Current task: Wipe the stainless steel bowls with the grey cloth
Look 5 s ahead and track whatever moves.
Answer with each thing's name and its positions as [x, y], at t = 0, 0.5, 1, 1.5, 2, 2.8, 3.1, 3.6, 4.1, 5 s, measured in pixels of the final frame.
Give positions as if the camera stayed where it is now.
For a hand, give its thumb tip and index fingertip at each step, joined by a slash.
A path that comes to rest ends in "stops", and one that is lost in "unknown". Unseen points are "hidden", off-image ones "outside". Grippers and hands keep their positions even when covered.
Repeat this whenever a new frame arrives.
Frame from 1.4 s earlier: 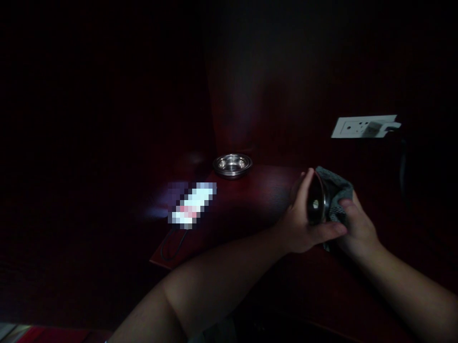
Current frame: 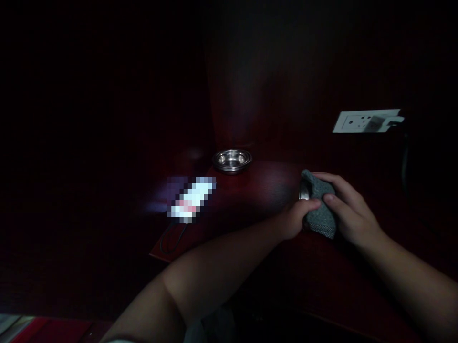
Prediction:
stainless steel bowl: [304, 193] [308, 193] [302, 190] [296, 193] [305, 193] [303, 190] [312, 191] [332, 203] [307, 184] [318, 194]
grey cloth: [321, 206] [324, 204] [321, 202] [315, 195] [324, 193] [321, 201] [328, 199] [324, 198] [320, 197] [337, 193]
left hand: [321, 202]/[328, 202] [326, 204]/[327, 202] [315, 201]/[323, 197] [302, 191]/[319, 184] [330, 203]/[321, 180] [322, 197]/[321, 181] [342, 209]/[318, 166] [361, 255]/[339, 171] [306, 188]/[311, 171] [324, 201]/[314, 176]
right hand: [323, 195]/[312, 180] [320, 200]/[313, 175] [317, 209]/[317, 173] [312, 217]/[318, 173] [309, 212]/[317, 172] [324, 197]/[313, 173] [329, 193]/[320, 172] unknown

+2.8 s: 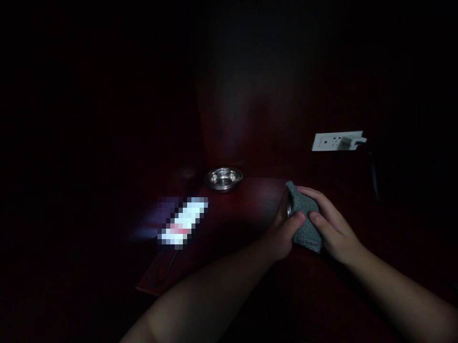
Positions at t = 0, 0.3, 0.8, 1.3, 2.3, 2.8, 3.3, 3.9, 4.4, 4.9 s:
stainless steel bowl: [290, 207] [297, 209] [315, 220] [292, 202] [303, 211] [303, 214] [304, 214] [302, 213] [300, 210] [299, 207]
grey cloth: [306, 217] [313, 215] [309, 214] [305, 213] [319, 209] [321, 213] [320, 213] [316, 213] [311, 207] [312, 206]
left hand: [306, 214]/[306, 197] [322, 226]/[300, 184] [347, 271]/[316, 189] [289, 207]/[295, 188] [306, 219]/[299, 193] [333, 255]/[298, 184] [330, 249]/[300, 186] [333, 247]/[295, 183] [327, 241]/[292, 184] [318, 227]/[292, 186]

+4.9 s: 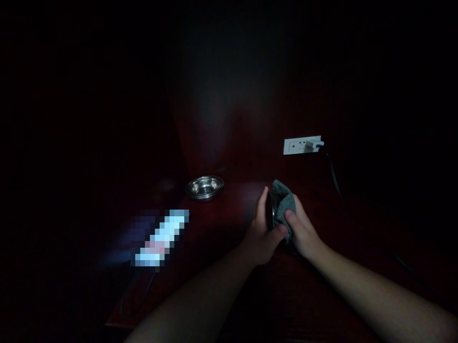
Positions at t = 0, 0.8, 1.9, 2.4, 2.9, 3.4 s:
stainless steel bowl: [272, 210] [268, 208] [255, 211] [258, 211] [263, 209] [273, 212]
grey cloth: [284, 207] [282, 209] [276, 212] [279, 211] [273, 216] [286, 207]
left hand: [287, 226]/[266, 190] [265, 213]/[258, 188] [235, 198]/[266, 193] [240, 195]/[273, 196] [257, 202]/[276, 199] [292, 236]/[271, 190]
right hand: [286, 210]/[278, 191] [284, 215]/[277, 190] [267, 224]/[272, 190] [270, 225]/[275, 189] [263, 231]/[268, 194] [285, 210]/[276, 192]

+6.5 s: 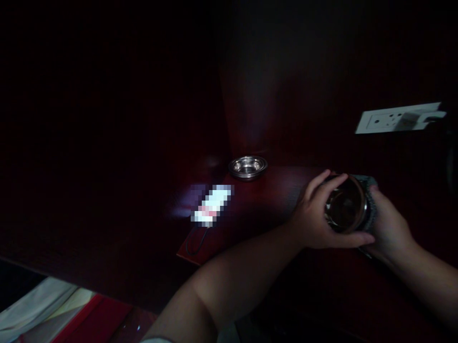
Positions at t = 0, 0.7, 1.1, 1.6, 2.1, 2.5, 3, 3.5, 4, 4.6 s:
stainless steel bowl: [346, 204] [331, 198] [324, 191] [326, 192] [342, 202] [337, 201] [340, 202] [316, 195] [314, 200] [324, 204]
grey cloth: [370, 196] [347, 195] [342, 197] [347, 196] [360, 196] [357, 196] [356, 191] [338, 197] [335, 198] [344, 196]
left hand: [379, 251]/[345, 174] [359, 228]/[323, 171] [342, 208]/[310, 167] [349, 215]/[311, 168] [374, 247]/[342, 173] [373, 243]/[335, 172] [375, 252]/[328, 173] [308, 180]/[329, 184] [299, 177]/[340, 189] [321, 186]/[345, 191]
right hand: [363, 185]/[344, 184] [348, 187]/[324, 181] [339, 197]/[331, 174] [345, 193]/[323, 179] [360, 179]/[332, 184] [358, 181]/[328, 184] [366, 182]/[335, 180] [354, 192]/[340, 178] [325, 210]/[330, 178] [337, 202]/[333, 178]

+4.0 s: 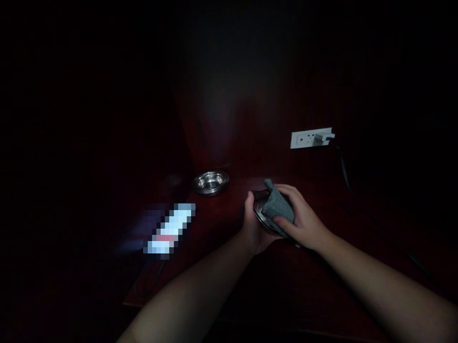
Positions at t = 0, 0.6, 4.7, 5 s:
stainless steel bowl: [265, 210] [271, 212] hidden [279, 210]
grey cloth: [278, 206] [283, 204] [306, 188] [303, 189]
left hand: [250, 191]/[282, 197] [266, 198]/[286, 199] unknown
right hand: [272, 218]/[272, 189] [278, 210]/[276, 189] [303, 200]/[299, 202] [303, 200]/[295, 200]

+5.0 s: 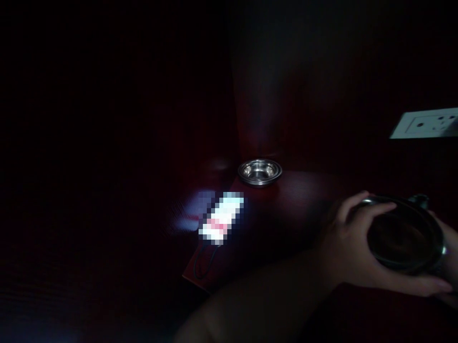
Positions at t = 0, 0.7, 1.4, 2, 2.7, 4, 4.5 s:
stainless steel bowl: [404, 235] [395, 220] [407, 188] [411, 182] [387, 182] stops
grey cloth: [420, 202] [423, 212] [450, 207] [449, 205] [449, 207] [441, 206] [444, 203]
left hand: [453, 297]/[399, 200] [403, 259]/[379, 201] [404, 212]/[381, 181] [417, 203]/[385, 175] [264, 179]/[259, 175] [266, 179]/[261, 174] [267, 169]/[263, 164]
right hand: [411, 218]/[397, 216] [454, 196]/[429, 199] outside/[447, 193] outside/[436, 188] outside/[441, 192] outside/[430, 191] outside/[434, 184]

